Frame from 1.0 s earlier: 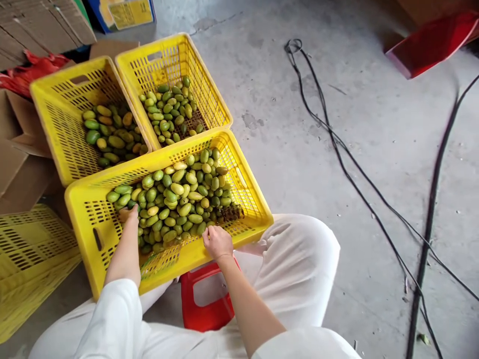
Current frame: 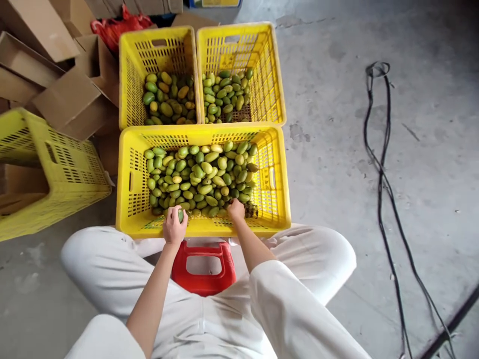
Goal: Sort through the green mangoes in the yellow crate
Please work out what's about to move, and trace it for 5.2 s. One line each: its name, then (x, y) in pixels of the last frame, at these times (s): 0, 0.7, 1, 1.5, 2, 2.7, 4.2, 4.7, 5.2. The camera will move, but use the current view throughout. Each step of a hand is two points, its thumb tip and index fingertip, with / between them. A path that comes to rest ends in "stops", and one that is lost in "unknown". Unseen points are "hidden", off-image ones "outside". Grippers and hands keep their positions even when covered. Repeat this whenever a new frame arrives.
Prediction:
larger dark green mango: (180, 215) (181, 214) (179, 212) (178, 210) (179, 212) (177, 213) (184, 206) (183, 206) (181, 210)
left hand: (182, 211)/(181, 208) (183, 212)/(182, 208) (182, 210)/(180, 206) (181, 209)/(179, 205) (182, 210)/(181, 206) (181, 211)/(175, 207) (175, 197)/(185, 198) (177, 201)/(182, 202) (178, 201)/(185, 202)
right hand: (228, 205)/(227, 202) (225, 197)/(228, 196) (231, 197)/(224, 201) (236, 198)/(225, 199) (230, 198)/(220, 199) (228, 200)/(224, 197) (229, 194)/(221, 195) stops

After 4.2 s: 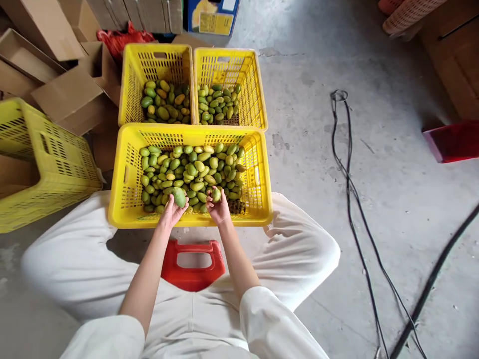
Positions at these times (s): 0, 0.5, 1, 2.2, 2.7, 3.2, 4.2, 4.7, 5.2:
right hand: (221, 188)/(214, 188) (221, 189)/(216, 190) (219, 188)/(213, 191) (219, 189)/(215, 193) (212, 191)/(212, 193) (214, 191)/(211, 189) (218, 188)/(215, 189) stops

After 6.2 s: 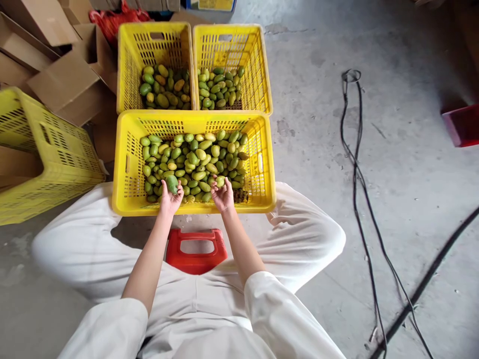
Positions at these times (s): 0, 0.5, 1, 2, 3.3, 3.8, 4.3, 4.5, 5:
larger dark green mango: (172, 184) (173, 182) (170, 187) (171, 190) (174, 188) (173, 188) (177, 187) (183, 187) (182, 189)
left hand: (163, 180)/(174, 179) (165, 181)/(172, 179) (159, 181)/(171, 180) (162, 178)/(173, 178) (170, 179)/(178, 176) (170, 179)/(175, 180) (171, 179)/(179, 176) (174, 181)/(184, 179) (175, 182)/(183, 182)
right hand: (224, 177)/(221, 174) (222, 176)/(219, 173) (222, 177)/(217, 176) (223, 174)/(215, 181) (220, 175)/(214, 179) (213, 178)/(214, 176) (215, 177)/(211, 179) (216, 177)/(211, 176) (218, 179)/(215, 177)

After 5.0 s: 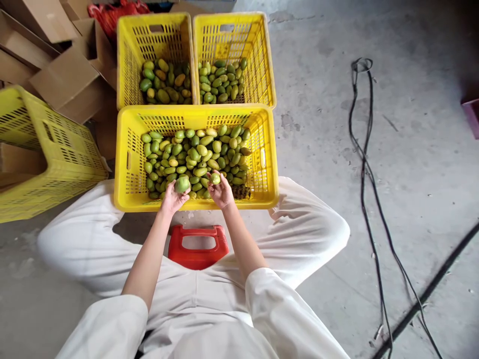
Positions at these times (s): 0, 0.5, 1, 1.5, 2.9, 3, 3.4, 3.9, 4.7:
left hand: (175, 178)/(183, 177) (166, 175)/(180, 176) (178, 178)/(178, 175) (177, 177)/(181, 172) (175, 177)/(184, 173) (175, 176)/(182, 172) (177, 177)/(182, 174) (173, 176)/(180, 176) (170, 177)/(177, 176)

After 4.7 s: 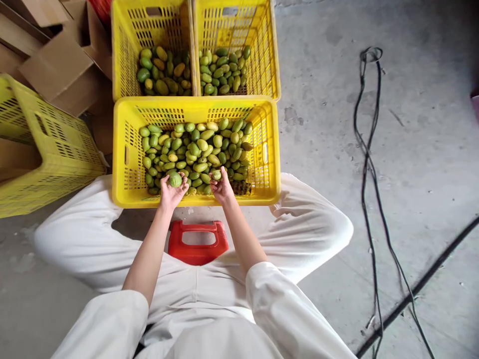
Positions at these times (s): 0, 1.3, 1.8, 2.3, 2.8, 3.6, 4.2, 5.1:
left hand: (169, 172)/(177, 172) (174, 171)/(181, 171) (176, 172)/(179, 171) (181, 177)/(184, 170) (178, 172)/(182, 175) (173, 171)/(180, 175) stops

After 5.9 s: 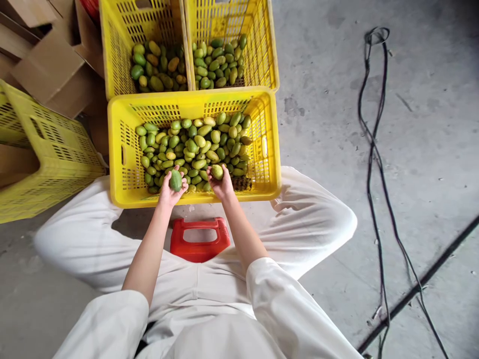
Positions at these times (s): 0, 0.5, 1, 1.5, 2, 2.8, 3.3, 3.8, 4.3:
left hand: (171, 169)/(178, 167) (168, 171)/(178, 171) (167, 170)/(174, 171) (173, 169)/(175, 171) (166, 169)/(176, 170) (168, 169)/(173, 168) (169, 171)/(175, 166) (165, 170)/(171, 165) (160, 169)/(172, 165)

